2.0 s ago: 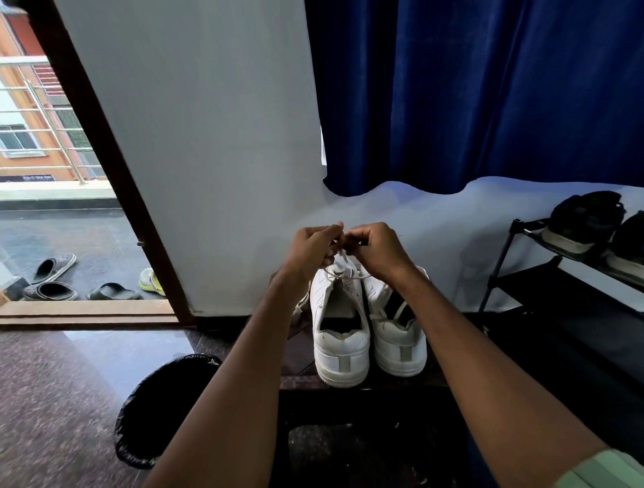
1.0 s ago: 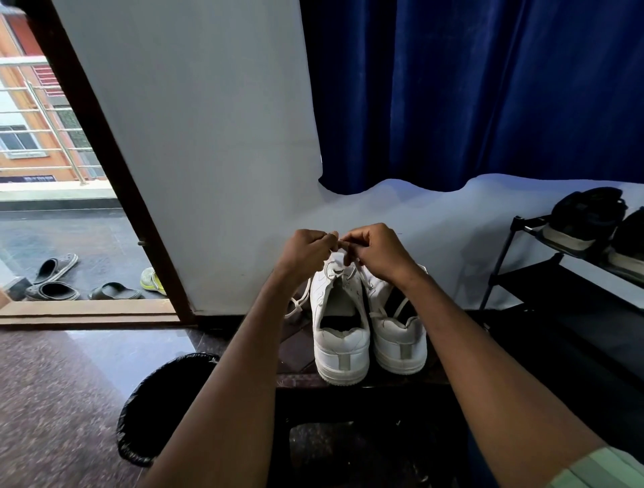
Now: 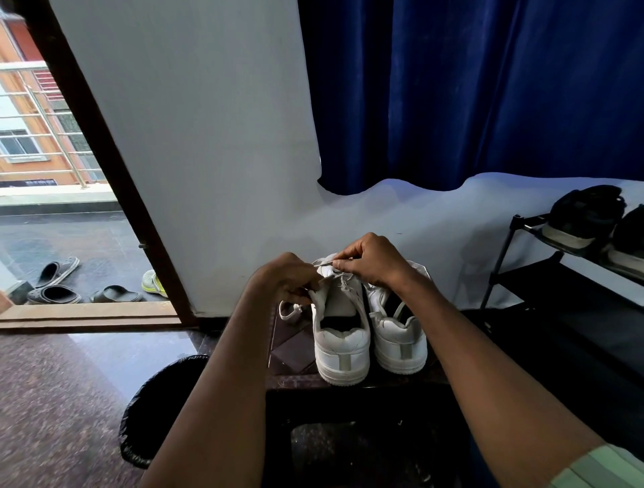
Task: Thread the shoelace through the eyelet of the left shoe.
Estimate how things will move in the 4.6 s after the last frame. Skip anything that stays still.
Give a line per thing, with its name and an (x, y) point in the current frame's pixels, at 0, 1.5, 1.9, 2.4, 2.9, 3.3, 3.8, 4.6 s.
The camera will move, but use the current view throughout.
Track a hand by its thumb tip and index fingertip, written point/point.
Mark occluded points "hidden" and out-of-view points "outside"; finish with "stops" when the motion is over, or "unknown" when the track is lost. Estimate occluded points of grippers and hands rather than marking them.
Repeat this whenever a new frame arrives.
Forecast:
white shoelace: (332, 272) (329, 278) (326, 280) (322, 277) (321, 274) (323, 271) (324, 271) (314, 280)
left hand: (314, 289)/(316, 286) (314, 290)/(318, 287) (313, 288)/(317, 288) (309, 291)/(324, 287) (289, 246)/(300, 248) (310, 223)/(320, 245) (319, 229)/(323, 249) (316, 231)/(305, 256)
right hand: (335, 265)/(334, 261) (339, 279)/(339, 278) (331, 283)/(332, 279) (328, 281)/(327, 279) (343, 269)/(337, 268) (340, 260)/(346, 261) (338, 272)/(338, 268) (337, 281)/(335, 277)

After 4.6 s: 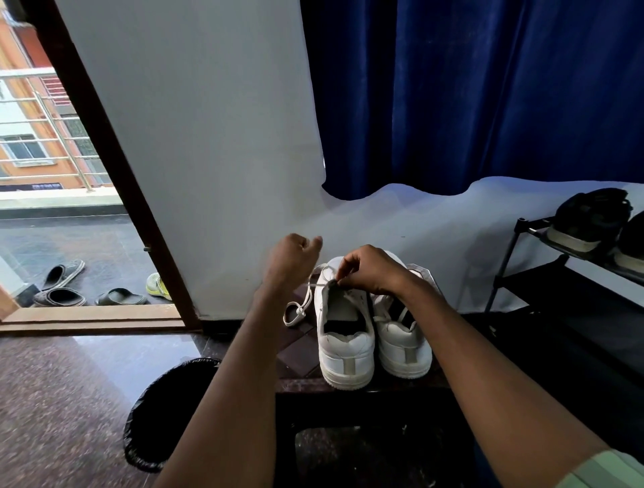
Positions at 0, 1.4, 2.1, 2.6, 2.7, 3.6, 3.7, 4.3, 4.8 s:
white shoelace: (318, 284) (327, 282) (332, 280) (330, 281) (329, 282) (329, 284) (328, 284) (319, 305) (321, 307)
left hand: (320, 235)/(309, 259) (339, 245)/(342, 266) (345, 248)/(348, 260) (349, 249)/(346, 244) (335, 256)/(337, 257) (336, 265)/(340, 265) (324, 260)/(333, 261) (338, 283)/(344, 281) (344, 286)/(350, 282)
right hand: (341, 285)/(339, 281) (341, 242)/(334, 244) (346, 231)/(338, 222) (348, 240)/(342, 229) (353, 237)/(347, 227) (350, 244)/(352, 246) (349, 263)/(353, 263) (368, 287)/(363, 288) (364, 286)/(362, 288)

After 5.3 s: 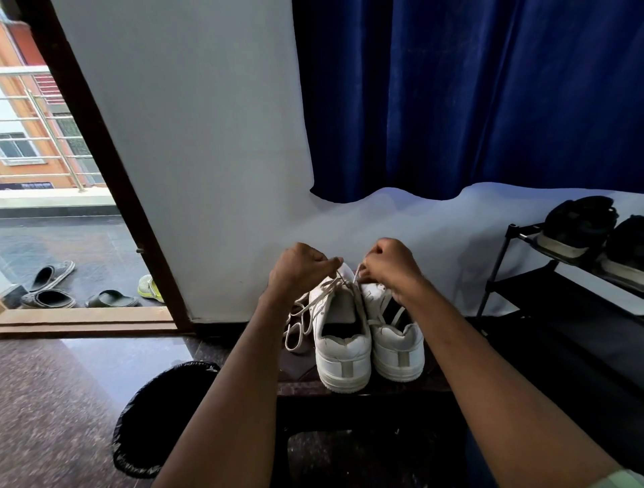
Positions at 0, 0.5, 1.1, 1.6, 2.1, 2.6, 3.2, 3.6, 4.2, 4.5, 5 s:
white shoelace: (328, 287) (332, 278) (338, 279) (333, 287) (336, 281) (340, 283) (336, 282) (342, 272) (351, 273) (354, 284) (339, 279)
left hand: (340, 260)/(329, 278) (322, 221)/(330, 239) (321, 222)/(334, 233) (338, 270)/(340, 282) (337, 256)/(332, 280) (329, 286)/(314, 298) (329, 255)/(326, 268) (322, 222)/(327, 234) (321, 221)/(328, 235) (332, 230)/(337, 243) (334, 242)/(339, 247)
right hand: (374, 263)/(369, 265) (348, 252)/(359, 276) (348, 239)/(362, 268) (344, 261)/(375, 277) (350, 283)/(361, 284) (358, 233)/(360, 253) (364, 267)/(372, 247) (358, 244)/(350, 242) (364, 246)/(369, 228) (353, 234)/(348, 241) (334, 287)/(351, 289)

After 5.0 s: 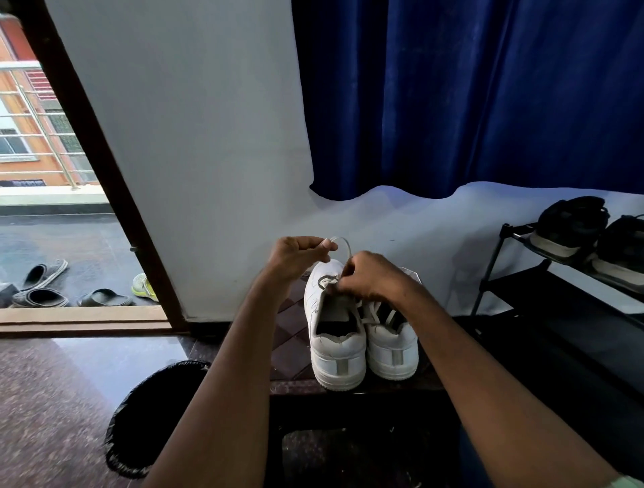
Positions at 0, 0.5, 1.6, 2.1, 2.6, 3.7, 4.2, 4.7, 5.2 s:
white shoelace: (334, 278) (342, 266) (347, 275) (343, 271) (348, 283) (352, 280) (349, 280) (352, 285) (346, 282)
left hand: (329, 241)/(334, 246) (337, 270)/(337, 264) (338, 286)/(322, 274) (341, 285)/(323, 275) (311, 226)/(315, 244) (334, 252)/(318, 281) (335, 302)/(338, 280) (328, 296)/(325, 297) (323, 295)/(321, 294)
right hand: (329, 285)/(346, 288) (360, 292)/(354, 291) (361, 290)/(355, 293) (361, 293)/(353, 294) (381, 242)/(375, 245) (363, 221)/(365, 255) (345, 242)/(373, 264) (340, 267)/(374, 278) (352, 288)/(367, 289)

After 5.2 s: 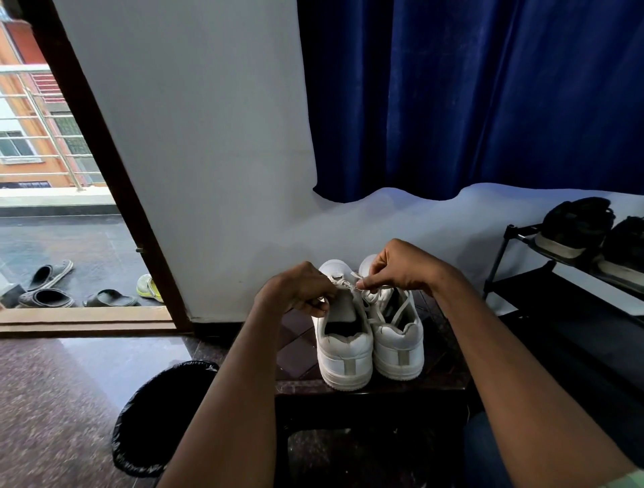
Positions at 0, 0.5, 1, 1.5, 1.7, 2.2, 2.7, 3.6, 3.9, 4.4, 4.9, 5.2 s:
white shoelace: (351, 283) (354, 286) (361, 271) (363, 277) (360, 273) (365, 267) (360, 248) (354, 283) (345, 285) (330, 288) stops
left hand: (329, 295)/(327, 294) (334, 288)/(327, 289) (356, 255)/(360, 264) (359, 237)/(366, 258) (364, 246)/(356, 263) (327, 214)/(336, 226) (314, 211)/(321, 224) (345, 254)/(333, 275) (321, 299)/(316, 299) (317, 296)/(317, 297) (313, 296)/(318, 297) (291, 242)/(297, 243)
right hand: (357, 289)/(372, 290) (365, 284)/(358, 273) (356, 229)/(352, 240) (356, 248)/(354, 244) (357, 249)/(356, 243) (384, 262)/(388, 261) (379, 249)/(376, 253) (343, 258)/(348, 262) (342, 277)/(343, 277) (338, 285)/(335, 286) (331, 291)/(329, 288) (339, 283)/(337, 280)

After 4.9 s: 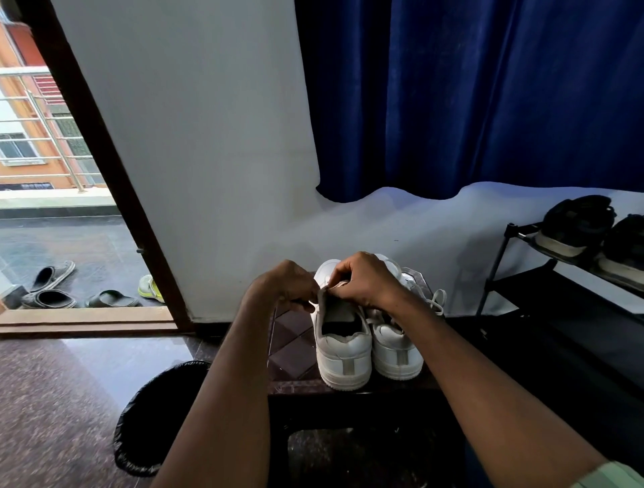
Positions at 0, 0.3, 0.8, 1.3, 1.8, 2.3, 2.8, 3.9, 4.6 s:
white shoelace: (326, 288) (325, 285) (325, 281) (337, 275) (329, 288) (322, 283) (329, 279) (347, 265) (337, 279)
left hand: (312, 296)/(318, 297) (290, 243)/(296, 244) (303, 219)/(319, 243) (324, 269)/(315, 293) (309, 242)/(304, 265) (311, 223)/(309, 256) (327, 273)/(317, 289) (311, 216)/(320, 227) (325, 238)/(323, 254)
right hand: (330, 291)/(328, 288) (338, 283)/(336, 280) (334, 280)/(334, 275) (343, 249)/(343, 245) (337, 286)/(331, 283) (336, 283)/(334, 282) (339, 284)/(339, 283) (364, 250)/(368, 257) (360, 258)/(361, 240)

